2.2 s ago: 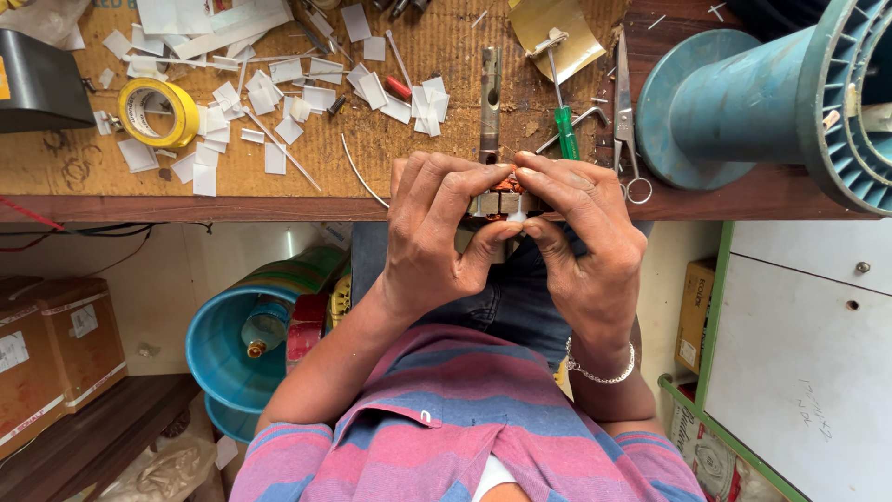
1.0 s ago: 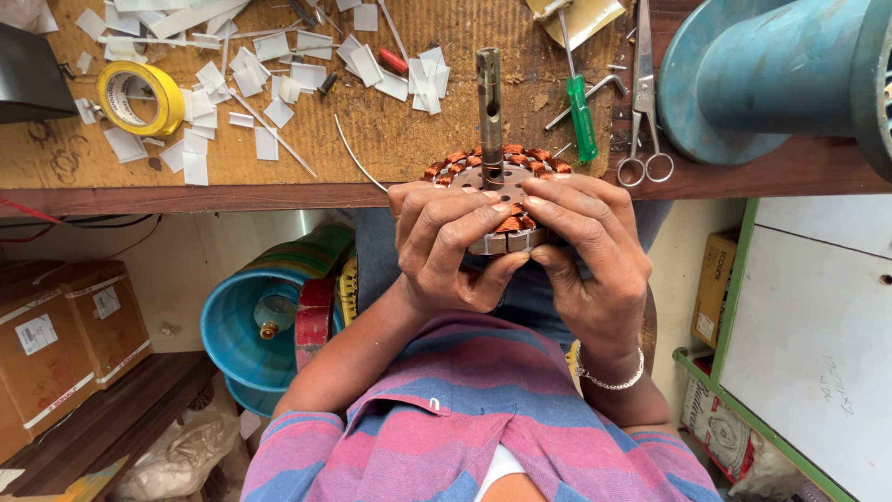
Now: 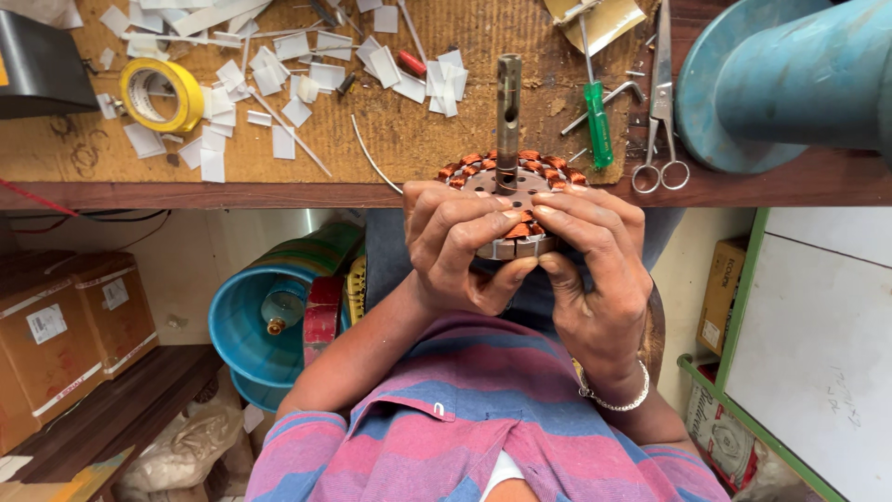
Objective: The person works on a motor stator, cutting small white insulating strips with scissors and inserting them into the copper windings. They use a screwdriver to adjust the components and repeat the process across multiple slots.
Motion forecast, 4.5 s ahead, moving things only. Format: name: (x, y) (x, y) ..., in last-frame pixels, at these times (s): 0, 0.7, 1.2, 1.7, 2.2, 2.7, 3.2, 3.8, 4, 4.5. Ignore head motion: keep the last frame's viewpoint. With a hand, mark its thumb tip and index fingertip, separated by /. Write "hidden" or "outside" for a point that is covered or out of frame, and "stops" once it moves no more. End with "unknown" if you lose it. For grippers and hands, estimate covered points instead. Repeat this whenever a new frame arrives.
copper-wound motor stator with shaft: (509, 198) (519, 115) (515, 112) (494, 78) (514, 96) (507, 80) (509, 91) (514, 85) (510, 92) (490, 85)
steel scissors: (662, 100) (662, 100) (662, 100) (662, 100) (662, 100) (662, 100) (662, 100) (662, 100) (662, 100) (639, 96)
left hand: (537, 265)/(508, 219) (533, 194)/(478, 99) (519, 143)/(507, 87) (489, 119)/(479, 67) (484, 141)/(515, 93) (488, 124)/(502, 76) (505, 142)/(528, 97) (508, 129)/(553, 89) (514, 132)/(560, 97) (351, 85)/(300, 23)
right hand: (528, 246)/(543, 208) (537, 227)/(546, 157) (572, 239)/(549, 212) (621, 203)/(609, 187) (605, 195)/(596, 181) (614, 197)/(607, 176) (539, 169)/(548, 137) (584, 142)/(555, 132) (583, 134)/(568, 146) (626, 153)/(633, 145)

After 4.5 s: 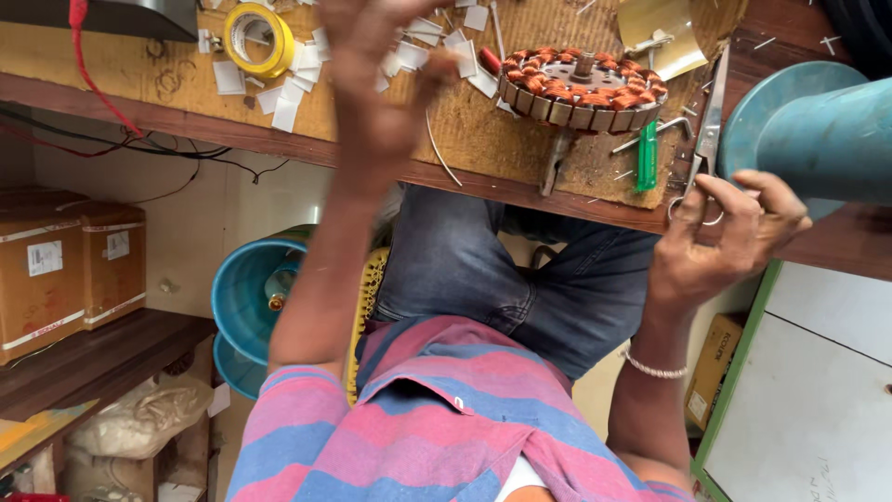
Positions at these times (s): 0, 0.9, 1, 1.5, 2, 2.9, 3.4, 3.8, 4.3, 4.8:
steel scissors: (707, 142) (720, 168) (716, 188) (710, 200) (700, 251) (611, 279) (650, 271) (664, 269) (631, 288) (629, 282)
small white insulating strip: (396, 94) (396, 94) (396, 94) (433, 192) (592, 228) (646, 219) (647, 221) (662, 255) (686, 246) (679, 224)
left hand: (481, 63)/(455, 1) (437, 197)/(417, 135) (436, 202)/(419, 132) (420, 198)/(435, 183) (563, 231)/(583, 208) (633, 207)/(637, 199) (629, 214)/(631, 205) (644, 240)/(657, 228) (665, 238)/(672, 225) (657, 216)/(667, 203)
right hand: (687, 189)/(697, 182) (696, 241)/(729, 219) (689, 256)/(733, 222) (682, 276)/(734, 236) (609, 326)/(621, 285) (585, 360)/(574, 303) (596, 336)/(601, 286) (598, 338)/(607, 277) (592, 371)/(586, 296) (590, 350)/(588, 309)

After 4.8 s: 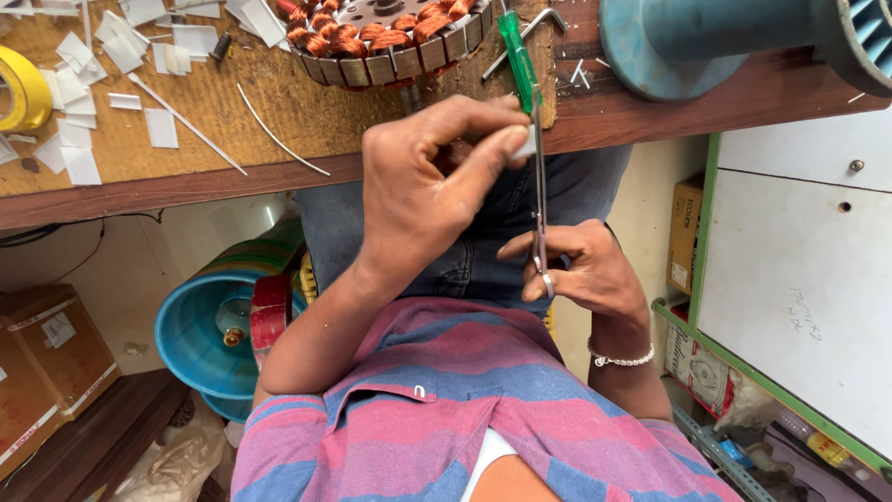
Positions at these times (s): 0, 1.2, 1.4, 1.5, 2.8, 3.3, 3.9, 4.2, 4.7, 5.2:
steel scissors: (539, 209) (598, 61) stops
small white insulating strip: (527, 142) (494, 180) (486, 173) (494, 180) (498, 175) hidden hidden hidden hidden hidden
left hand: (510, 140)/(516, 121) (482, 180)/(482, 170) (477, 175)/(474, 170) (480, 180)/(478, 172) (479, 182)/(475, 162) (443, 185)/(452, 161) (443, 213)/(450, 203) (442, 217)/(438, 215) (440, 249)/(438, 249) (426, 317)/(426, 321)
right hand: (521, 293)/(510, 251) (507, 180)/(514, 148) (491, 177)/(501, 160) (494, 179)/(505, 169) (496, 185)/(512, 150) (464, 162)/(480, 156) (457, 213)/(460, 207) (456, 214)/(461, 205) (456, 236)/(457, 219) (442, 289)/(436, 276)

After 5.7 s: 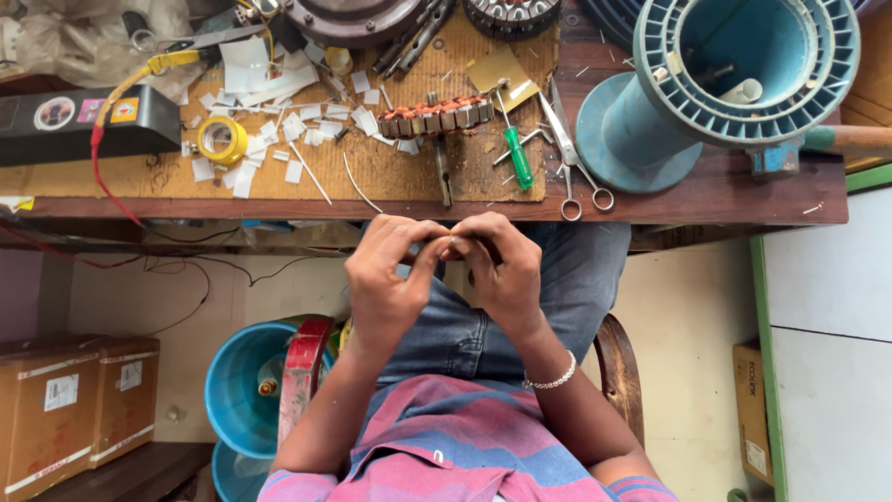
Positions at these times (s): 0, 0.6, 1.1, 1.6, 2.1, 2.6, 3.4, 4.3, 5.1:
copper-wound motor stator with shaft: (435, 117) (435, 117) (435, 117) (435, 117) (473, 86) (465, 83) (475, 81) (472, 84) (470, 93)
small white insulating strip: hidden (457, 225) (459, 230) (495, 196) (508, 95) (484, 99) (493, 101) (491, 110) (493, 92)
left hand: (441, 239)/(440, 229) (455, 234)/(452, 202) (459, 230)/(455, 215) (464, 205)/(450, 147) (474, 100)/(463, 51) (471, 94)/(460, 45) (478, 90)/(468, 40) (478, 92)/(483, 46) (481, 107)/(486, 58)
right hand: (453, 236)/(459, 229) (468, 224)/(469, 221) (473, 226)/(471, 229) (506, 189)/(508, 186) (508, 90)/(521, 84) (483, 100)/(492, 93) (491, 102)/(500, 97) (489, 102)/(505, 98) (498, 91)/(502, 82)

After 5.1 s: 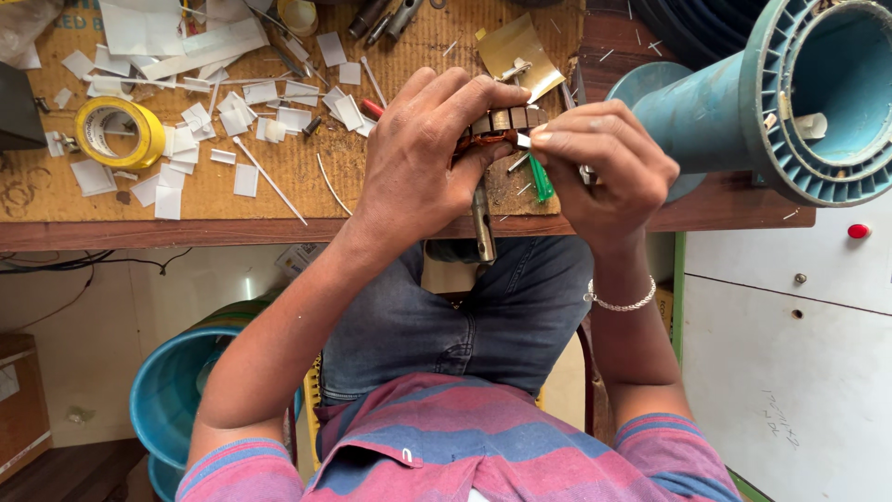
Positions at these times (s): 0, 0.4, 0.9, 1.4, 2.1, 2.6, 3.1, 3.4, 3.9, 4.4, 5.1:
copper-wound motor stator with shaft: (481, 125) (483, 127) (476, 134) (484, 152) (517, 140) (501, 140) (510, 134) (505, 137) (504, 155) (510, 151) (508, 138)
small white insulating strip: (524, 139) (525, 132) (513, 141) (506, 175) (525, 158) (541, 156) (547, 150) (544, 156) (534, 172) (530, 172) (540, 149)
left hand: (498, 149)/(520, 94) (508, 148)/(524, 93) (492, 154)/(499, 97) (487, 185)/(499, 119) (514, 166)/(495, 130) (509, 158)/(508, 138) (517, 155)/(512, 132) (513, 167)/(510, 135) (518, 178)/(515, 102) (511, 179)/(518, 125) (507, 153)/(507, 130)
right hand: (528, 135)/(543, 133) (536, 134)/(545, 121) (517, 140)/(532, 131) (517, 177)/(521, 171) (536, 169)/(530, 156) (553, 157)/(551, 145) (561, 164)/(551, 146) (554, 157)/(558, 152) (537, 166)/(550, 166) (535, 179)/(541, 171) (549, 154)/(545, 146)

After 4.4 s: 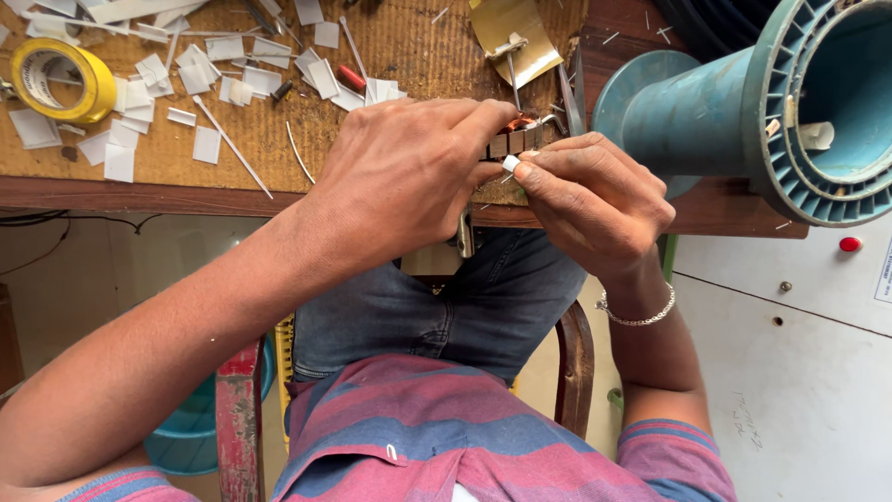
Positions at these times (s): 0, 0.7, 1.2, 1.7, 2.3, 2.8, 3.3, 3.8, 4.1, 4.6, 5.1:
copper-wound motor stator with shaft: (488, 139) (491, 127) (483, 123) (489, 112) (488, 110) (493, 105) (468, 150) (464, 154) (464, 151) (465, 154) (457, 162)
small white insulating strip: (510, 163) (523, 139) (520, 133) (524, 124) hidden hidden (487, 170) (476, 184) (474, 181) hidden hidden
left hand: (490, 169)/(500, 110) (488, 140)/(489, 115) (494, 141)/(488, 108) (482, 155)/(491, 96) (486, 133)/(499, 78) (482, 124)/(499, 86) (499, 200)/(472, 111) (479, 194)/(448, 125) (478, 191)/(452, 124) (477, 195)/(451, 144) (490, 224)/(472, 178)
right hand: (516, 171)/(522, 163) (532, 145)/(528, 136) (527, 136)/(521, 129) (524, 128)/(522, 124) (537, 123)/(531, 111) (533, 125)/(525, 108) (476, 175)/(505, 116) (464, 189)/(485, 126) (465, 190)/(486, 127) (468, 196)/(488, 146) (481, 222)/(499, 163)

